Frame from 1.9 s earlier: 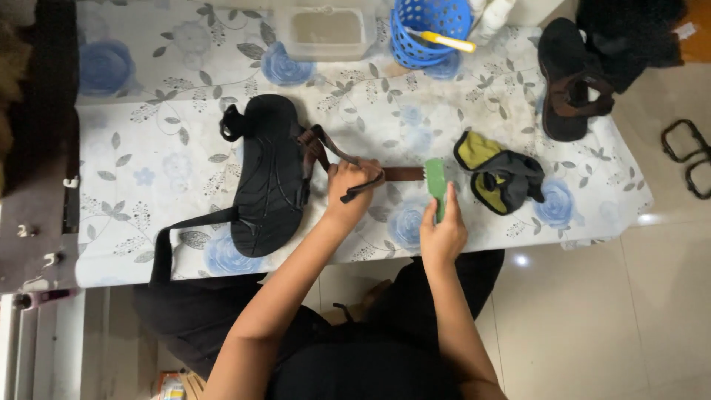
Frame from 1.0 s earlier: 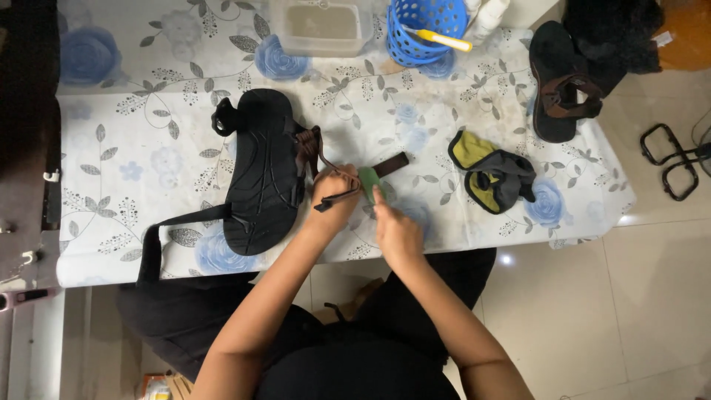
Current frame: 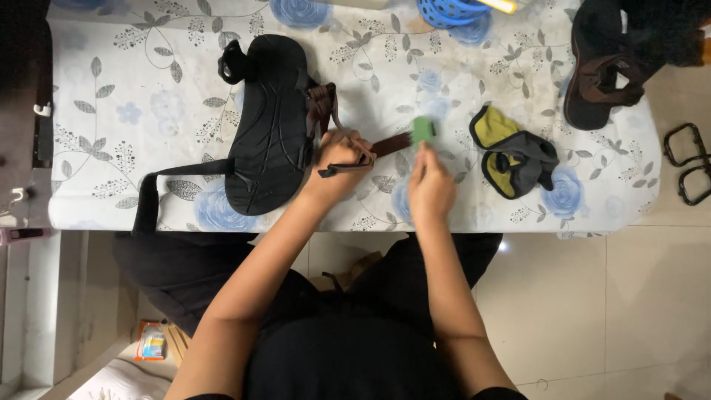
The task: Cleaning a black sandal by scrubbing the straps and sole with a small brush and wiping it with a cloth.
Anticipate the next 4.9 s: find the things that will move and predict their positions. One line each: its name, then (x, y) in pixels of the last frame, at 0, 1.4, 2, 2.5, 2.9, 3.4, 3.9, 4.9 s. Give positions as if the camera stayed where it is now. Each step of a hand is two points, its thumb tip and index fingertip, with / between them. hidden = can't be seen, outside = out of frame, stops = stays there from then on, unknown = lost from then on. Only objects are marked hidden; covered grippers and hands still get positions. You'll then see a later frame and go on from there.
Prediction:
small green scrub brush: (423, 137) (433, 145) (386, 166) (390, 169) (394, 160) (417, 136) (420, 129) (447, 111)
left hand: (368, 152)/(363, 155) (366, 159)/(360, 161) (367, 155)/(356, 170) (386, 156)/(369, 96) (303, 97)/(287, 65) (360, 148)/(360, 103) (380, 122)/(373, 103) (376, 121)/(373, 114)
right hand: (417, 158)/(418, 145) (430, 167)/(432, 154) (390, 197)/(387, 180) (391, 192)/(390, 178) (394, 181)/(395, 168) (416, 156)/(416, 143) (421, 150)/(420, 137) (446, 130)/(445, 120)

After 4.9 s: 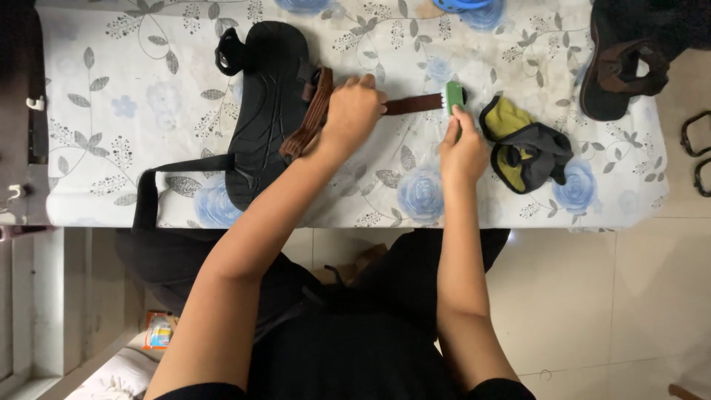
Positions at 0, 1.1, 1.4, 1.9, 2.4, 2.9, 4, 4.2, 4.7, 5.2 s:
small green scrub brush: (454, 101) (423, 115) (386, 132) (417, 123) (456, 116) (444, 43) (423, 27) (443, 112) (433, 120) (459, 118)
left hand: (379, 112)/(376, 105) (368, 127)/(364, 120) (368, 126)/(362, 121) (372, 130)/(368, 119) (372, 128)/(365, 117) (373, 130)/(367, 118) (375, 126)/(368, 110) stops
right hand: (453, 121)/(452, 110) (420, 145)/(417, 137) (386, 161)/(383, 145) (416, 151)/(414, 140) (451, 136)/(453, 126) (440, 73)/(444, 41) (432, 59)/(431, 47) (441, 145)/(442, 124) (428, 150)/(427, 136) (449, 147)/(450, 132)

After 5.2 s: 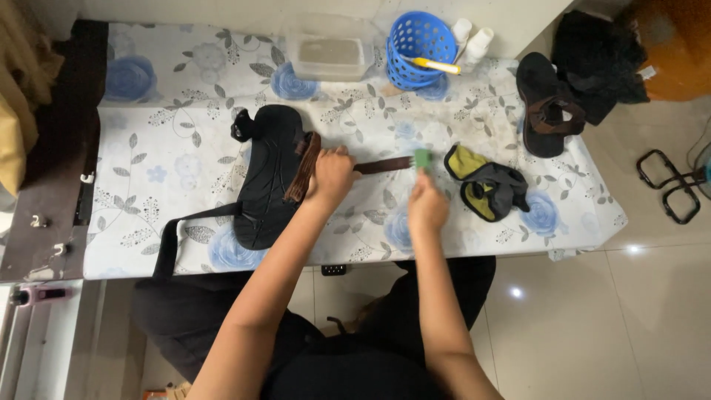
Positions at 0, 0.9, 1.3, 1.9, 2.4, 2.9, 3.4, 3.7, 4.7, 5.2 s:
small green scrub brush: (422, 163) (381, 173) (382, 171) (415, 164) (425, 161) (407, 168) (382, 174) (425, 165) (376, 179) (419, 167)
left hand: (358, 178)/(351, 166) (358, 178)/(352, 167) (358, 178)/(353, 166) (357, 179)/(352, 167) (358, 179)/(352, 167) (356, 179)/(351, 168) (358, 180)/(351, 170) (356, 179)/(351, 168) (357, 179)/(349, 170) (334, 150)/(348, 132)
right hand: (418, 186)/(418, 175) (381, 197)/(376, 190) (384, 195)/(380, 187) (413, 187)/(411, 177) (422, 177)/(423, 166) (401, 194)/(401, 184) (382, 198)/(379, 192) (420, 188)/(421, 172) (377, 207)/(372, 186) (417, 186)/(417, 172)

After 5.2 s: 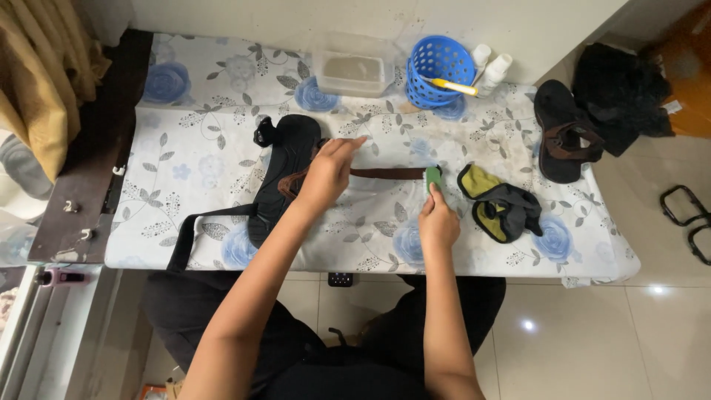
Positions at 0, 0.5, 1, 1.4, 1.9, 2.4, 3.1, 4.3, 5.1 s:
small green scrub brush: (432, 181) (432, 180) (401, 180) (397, 182) (434, 175) (432, 173) (428, 174) (425, 174) (421, 169)
left hand: (350, 158)/(364, 142) (385, 215)/(375, 184) (381, 198)/(378, 173) stops
right hand: (429, 200)/(430, 186) (429, 200)/(431, 186) (401, 202)/(399, 190) (404, 208)/(398, 193) (432, 197)/(432, 182) (429, 195)/(428, 181) (428, 194)/(427, 179) (422, 194)/(422, 181) (417, 185)/(418, 174)

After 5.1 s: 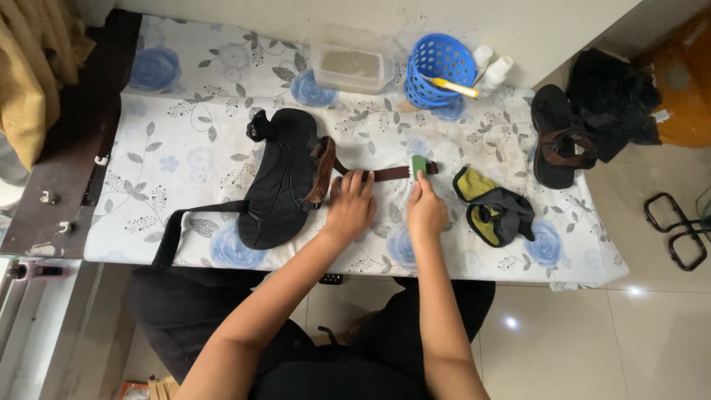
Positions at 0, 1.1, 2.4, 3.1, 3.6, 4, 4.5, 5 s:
small green scrub brush: (419, 170) (426, 178) (393, 177) (419, 171) (382, 183) (385, 185) (425, 175) (416, 174)
right hand: (414, 187)/(415, 175) (422, 201)/(422, 193) (394, 198)/(391, 190) (415, 194)/(415, 179) (388, 205)/(385, 190) (390, 205)/(387, 191) (418, 194)/(422, 182) (411, 195)/(408, 187)

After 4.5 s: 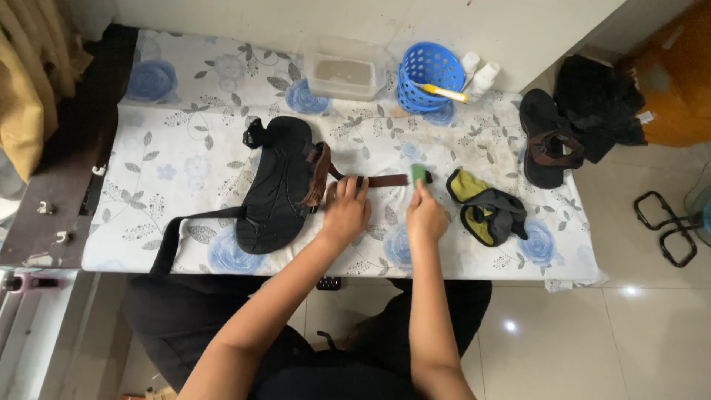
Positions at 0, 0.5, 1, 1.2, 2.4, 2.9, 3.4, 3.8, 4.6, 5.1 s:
black sandal with loose brown straps: (278, 184) (278, 184) (278, 185) (279, 185) (282, 187) (280, 188) (280, 181) (279, 158) (281, 170) (282, 175)
small green scrub brush: (419, 177) (410, 175) (378, 185) (427, 181) (433, 191) (429, 190) (417, 173) (396, 95) (365, 64) (386, 98)
left hand: (368, 203)/(365, 181) (369, 204)/(366, 180) (368, 204)/(366, 182) (368, 204)/(366, 184) (371, 205)/(367, 187) (378, 207)/(366, 188) (364, 202)/(351, 195) (353, 182)/(352, 180) (338, 193)/(357, 174) (342, 181)/(354, 174)
right hand: (413, 195)/(416, 183) (406, 196)/(403, 188) (384, 203)/(381, 192) (419, 199)/(419, 190) (428, 208)/(432, 194) (424, 208)/(430, 191) (416, 188)/(417, 177) (400, 113)/(409, 103) (370, 76)/(376, 62) (398, 117)/(394, 104)

